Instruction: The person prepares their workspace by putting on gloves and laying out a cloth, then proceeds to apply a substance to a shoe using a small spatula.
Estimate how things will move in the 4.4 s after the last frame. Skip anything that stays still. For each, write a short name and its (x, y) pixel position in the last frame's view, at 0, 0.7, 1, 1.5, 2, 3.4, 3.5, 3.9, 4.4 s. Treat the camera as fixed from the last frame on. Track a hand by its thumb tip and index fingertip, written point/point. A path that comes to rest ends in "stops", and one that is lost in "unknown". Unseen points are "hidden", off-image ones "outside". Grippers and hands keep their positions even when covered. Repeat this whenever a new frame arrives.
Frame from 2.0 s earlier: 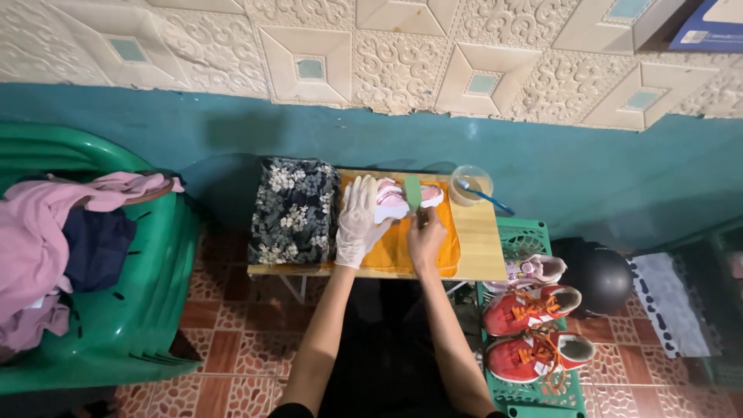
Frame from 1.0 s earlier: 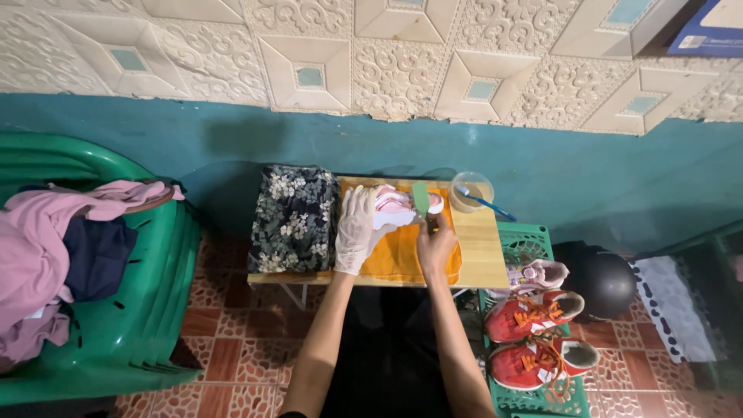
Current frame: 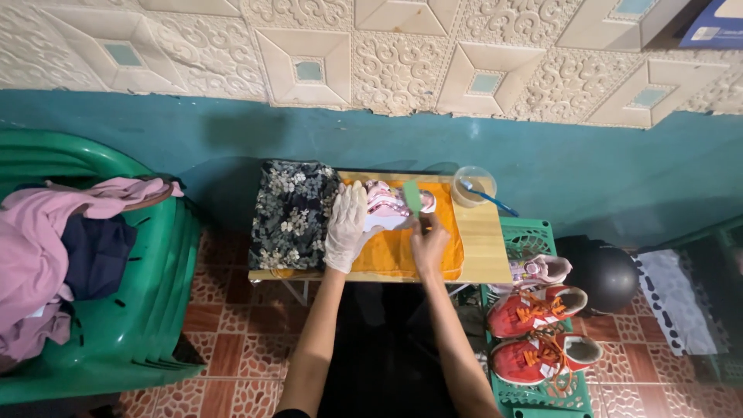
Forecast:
green scrub brush with dark handle: (414, 206) (420, 203) (407, 209) (412, 207) (414, 211) (421, 209) (435, 204) (431, 204) (436, 201)
right hand: (415, 221)/(417, 216) (422, 218)/(423, 212) (413, 225)/(414, 218) (416, 223)/(418, 218) (417, 226)/(420, 221) (424, 224)/(427, 219) (434, 219)/(436, 214) (430, 219)/(433, 216) (436, 215)/(437, 210)

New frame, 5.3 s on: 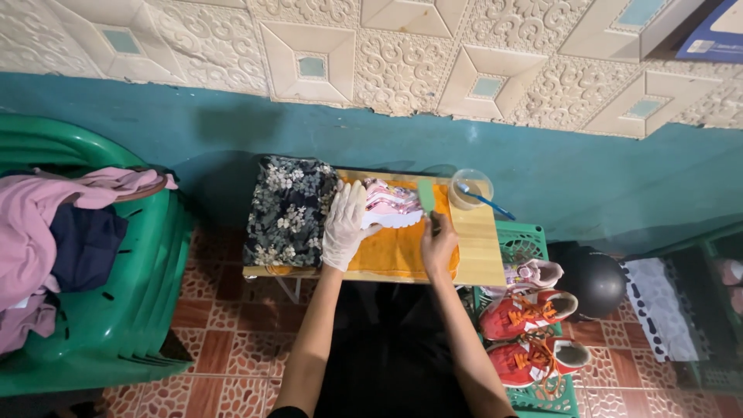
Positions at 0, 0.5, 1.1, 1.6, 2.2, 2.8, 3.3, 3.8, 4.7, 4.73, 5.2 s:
green scrub brush with dark handle: (428, 204) (431, 203) (432, 202) (424, 197) (417, 193) (424, 196) (418, 206) (414, 210) (413, 208) (414, 207) (420, 208)
right hand: (426, 220)/(429, 215) (429, 218)/(432, 213) (430, 217)/(432, 213) (425, 210)/(426, 204) (416, 205)/(417, 200) (424, 209)/(426, 204) (424, 220)/(425, 215) (419, 225)/(422, 219) (416, 223)/(419, 217) (417, 222)/(420, 216) (423, 222)/(426, 217)

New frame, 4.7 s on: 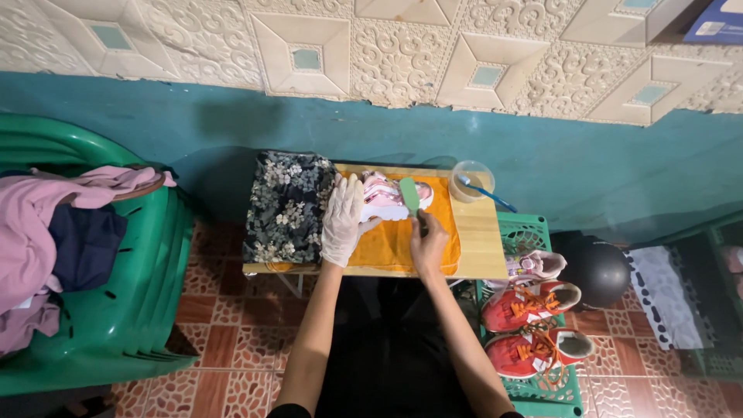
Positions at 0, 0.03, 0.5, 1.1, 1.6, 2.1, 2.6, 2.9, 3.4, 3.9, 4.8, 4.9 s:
green scrub brush with dark handle: (412, 203) (414, 202) (420, 203) (436, 193) (438, 191) (435, 200) (422, 201) (430, 199) (422, 203) (420, 202) (423, 202) (433, 199)
right hand: (416, 218)/(418, 212) (417, 217)/(420, 211) (423, 217)/(426, 211) (436, 206)/(438, 200) (438, 203)/(439, 199) (433, 215)/(436, 209) (423, 215)/(425, 209) (429, 214)/(431, 208) (426, 217)/(427, 212) (422, 215)/(425, 211) (424, 215)/(425, 210) (432, 215)/(434, 209)

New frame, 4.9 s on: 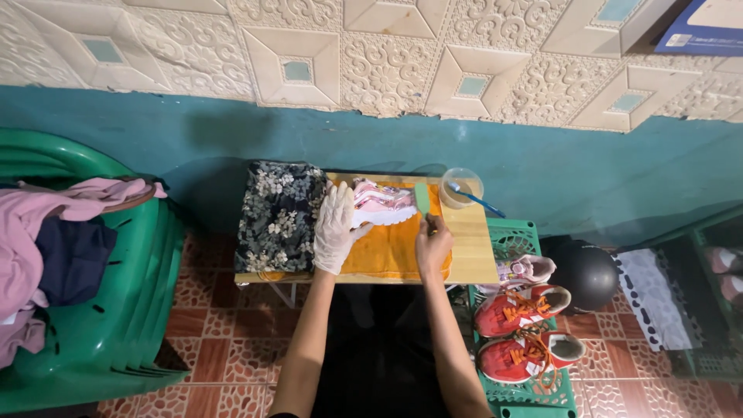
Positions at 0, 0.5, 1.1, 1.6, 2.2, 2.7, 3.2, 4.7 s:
green scrub brush with dark handle: (424, 207) (428, 206) (427, 205) (429, 208) (425, 204) (417, 205) (414, 205) (403, 209)
right hand: (423, 222)/(424, 216) (428, 219)/(430, 214) (428, 217)/(429, 214) (430, 219)/(431, 215) (426, 218)/(427, 213) (418, 220)/(420, 213) (414, 220)/(417, 214) (402, 225)/(406, 218)

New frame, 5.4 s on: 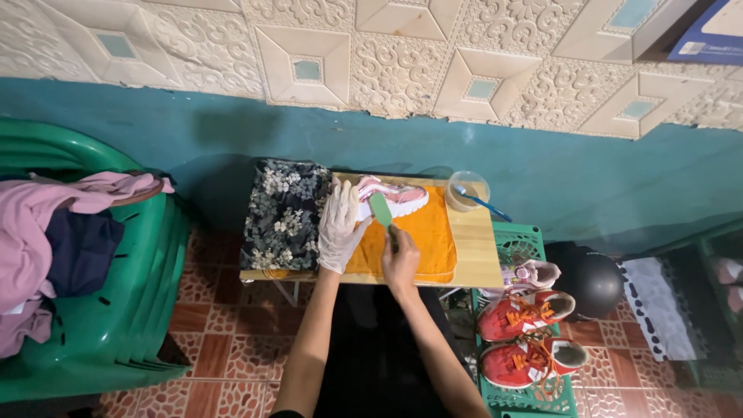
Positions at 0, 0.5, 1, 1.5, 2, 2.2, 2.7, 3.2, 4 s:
green scrub brush with dark handle: (384, 217) (393, 216) (403, 213) (411, 212) (414, 207) (419, 205) (427, 204) (434, 200) (433, 198)
right hand: (387, 234)/(390, 228) (396, 231)/(398, 225) (403, 229)/(407, 223) (411, 226)/(414, 221) (414, 223)/(417, 217) (419, 221)/(421, 215) (426, 217)/(428, 212) (432, 211)/(433, 208) (431, 210)/(433, 207)

